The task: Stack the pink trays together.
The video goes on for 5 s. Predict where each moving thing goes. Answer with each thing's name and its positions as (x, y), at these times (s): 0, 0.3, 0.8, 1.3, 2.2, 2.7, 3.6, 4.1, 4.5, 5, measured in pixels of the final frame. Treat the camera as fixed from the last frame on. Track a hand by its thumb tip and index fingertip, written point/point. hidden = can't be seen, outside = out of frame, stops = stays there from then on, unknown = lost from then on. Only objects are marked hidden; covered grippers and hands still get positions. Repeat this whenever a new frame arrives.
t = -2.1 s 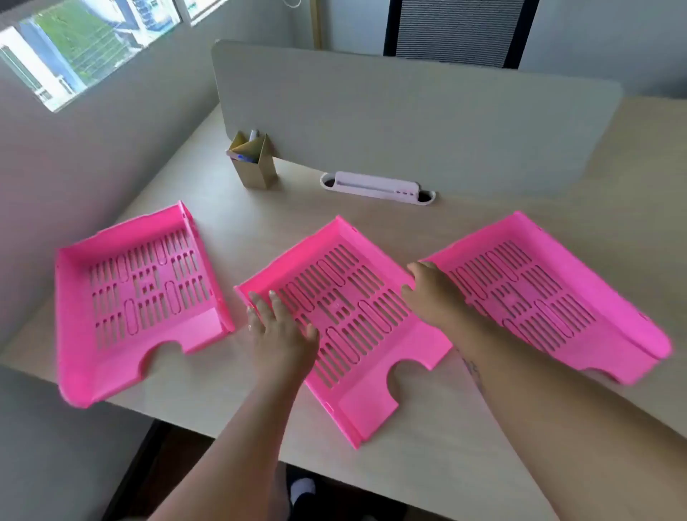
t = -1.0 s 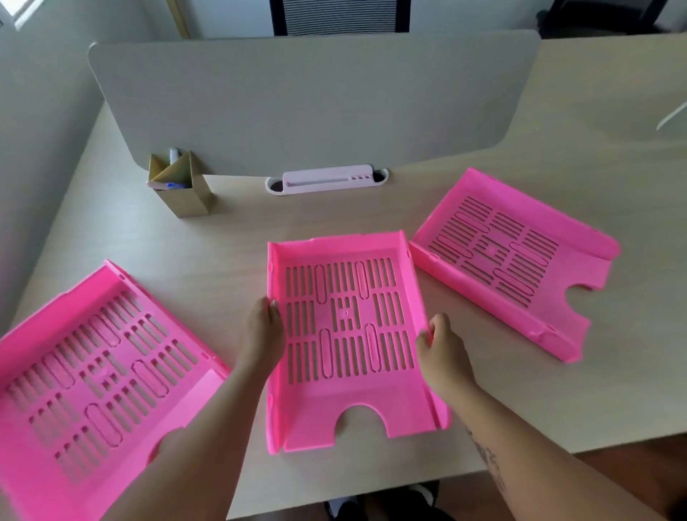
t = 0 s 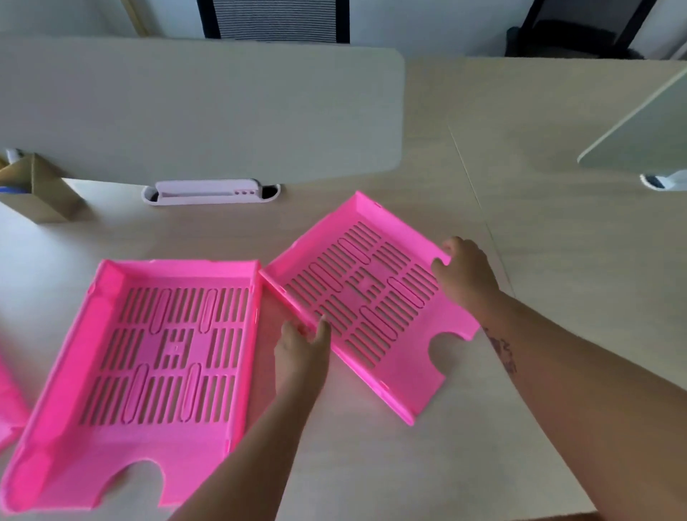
pink plastic letter tray: (371, 294) (371, 292) (360, 264) (187, 325) (155, 347) (198, 324) stops
pink plastic letter tray: (9, 406) (9, 406) (9, 406) (9, 406) (9, 406) (9, 406) (9, 406) (62, 349) (32, 310) (190, 228)
left hand: (322, 317)/(311, 328) (324, 322)/(318, 326) (271, 261)/(267, 267) (78, 314)/(78, 293) (29, 366)/(45, 337) (95, 330)/(111, 338) outside outside outside outside
right hand: (439, 257)/(447, 246) (450, 261)/(451, 258) (447, 245)/(456, 253) (274, 337)/(273, 354) (228, 364)/(229, 379) (270, 343)/(269, 351) outside outside outside (155, 318)/(165, 312)

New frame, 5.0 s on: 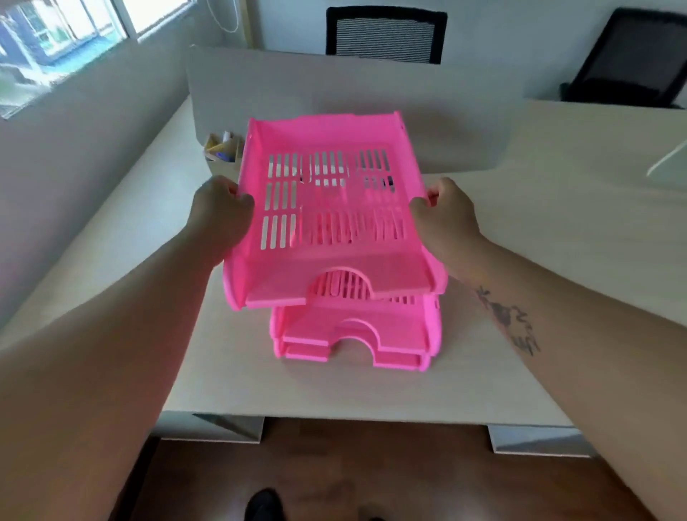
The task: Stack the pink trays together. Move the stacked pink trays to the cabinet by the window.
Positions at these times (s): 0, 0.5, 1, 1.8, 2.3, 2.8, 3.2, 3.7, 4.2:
pink plastic letter tray: (355, 299) (355, 299) (355, 299) (352, 288) (356, 286) (385, 266) (382, 208) (232, 186) hidden
pink plastic letter tray: (354, 274) (354, 274) (354, 274) (355, 264) (359, 260) (376, 237) (366, 168) (181, 106) hidden
pink plastic letter tray: (331, 202) (367, 234) (365, 234) (355, 234) (360, 233) (384, 199) (380, 102) outside hidden
left hand: (237, 201)/(248, 214) (287, 212)/(289, 213) (300, 222)/(290, 225) (286, 297)/(293, 294) (294, 292)/(297, 291) (324, 254)/(322, 258) (293, 163)/(291, 179) outside unknown
right hand: (422, 198)/(420, 200) (444, 249)/(444, 249) (438, 247)/(435, 245) (412, 298)/(412, 306) (412, 295)/(411, 304) (460, 236)/(438, 247) (481, 131)/(440, 160) (367, 10)/(309, 85) unknown

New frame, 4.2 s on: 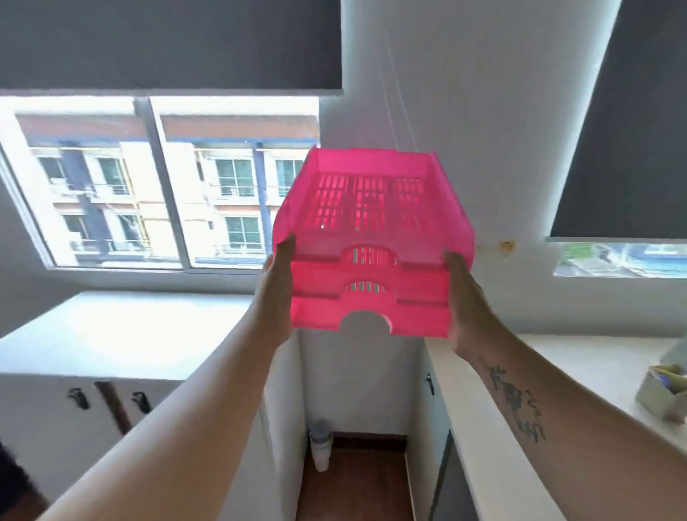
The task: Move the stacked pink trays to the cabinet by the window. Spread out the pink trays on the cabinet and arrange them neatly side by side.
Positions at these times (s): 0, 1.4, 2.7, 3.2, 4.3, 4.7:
pink plastic letter tray: (368, 292) (102, 301) (147, 334) stops
pink plastic letter tray: (369, 258) (103, 274) (149, 313) stops
pink plastic letter tray: (370, 209) (80, 237) (115, 281) (134, 287) (46, 318) (50, 332)
left hand: (296, 237)/(316, 244) outside/(16, 271) (53, 283)/(72, 294) (69, 298)/(79, 305) outside outside
right hand: (443, 250)/(425, 261) (126, 268)/(128, 274) (127, 280)/(175, 287) (162, 292)/(158, 294) (70, 313)/(77, 312) (62, 313)/(78, 310)

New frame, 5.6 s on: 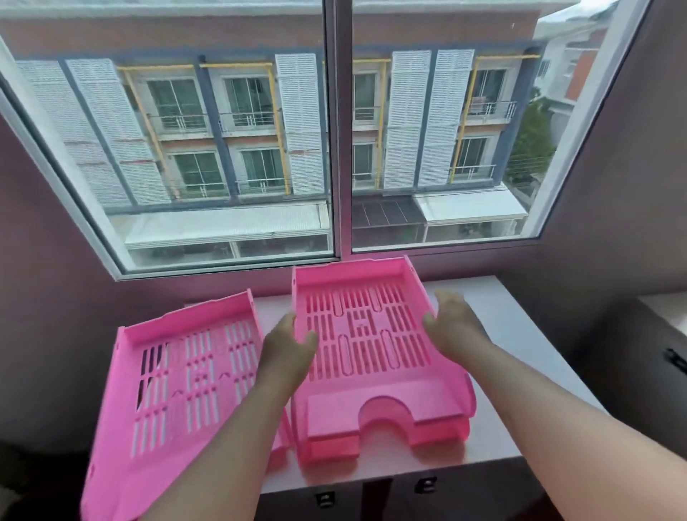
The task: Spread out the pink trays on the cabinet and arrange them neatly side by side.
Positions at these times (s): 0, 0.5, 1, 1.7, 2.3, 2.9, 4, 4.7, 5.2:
pink plastic letter tray: (370, 367) (370, 367) (370, 367) (370, 367) (370, 367) (363, 355) (356, 334) stops
pink plastic letter tray: (365, 333) (396, 314) (515, 329) (506, 346) (506, 346) (500, 342) (468, 323) stops
left hand: (311, 331)/(294, 312) (328, 328)/(332, 337) (456, 329)/(445, 330) (432, 375)/(407, 358) (434, 362)/(409, 350) (432, 363)/(415, 340) (411, 341)/(402, 320) (421, 318)/(400, 301) (428, 330)/(405, 299)
right hand: (433, 312)/(435, 306) (487, 317)/(477, 322) (621, 339)/(605, 338) (545, 383)/(540, 352) (534, 364)/(527, 343) (506, 362)/(494, 336) (470, 337)/(463, 314) (549, 324)/(538, 286) (527, 323)/(521, 294)

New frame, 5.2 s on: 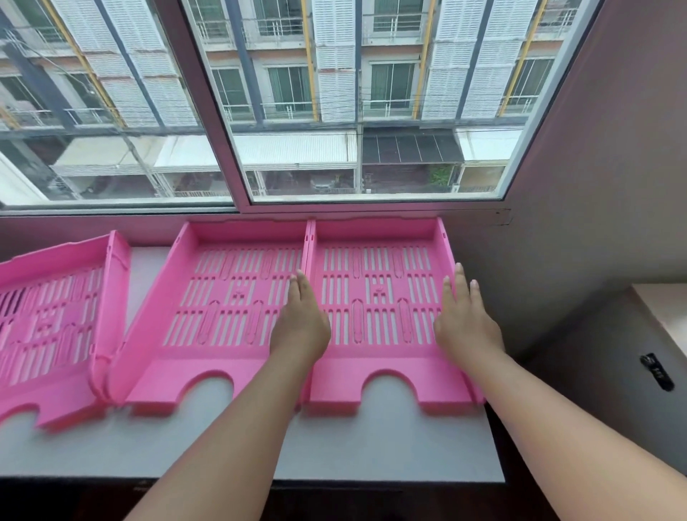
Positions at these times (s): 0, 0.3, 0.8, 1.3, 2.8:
pink plastic letter tray: (43, 328) (43, 328) (43, 328) (55, 329) (90, 304)
left hand: (314, 309)/(293, 270) (324, 303)/(299, 268) (119, 318)/(101, 299) (97, 337)/(80, 307) (158, 321)/(157, 292)
right hand: (444, 313)/(450, 275) (430, 310)/(435, 271) (256, 308)/(265, 267) (190, 331)/(213, 298) (193, 356)/(215, 318)

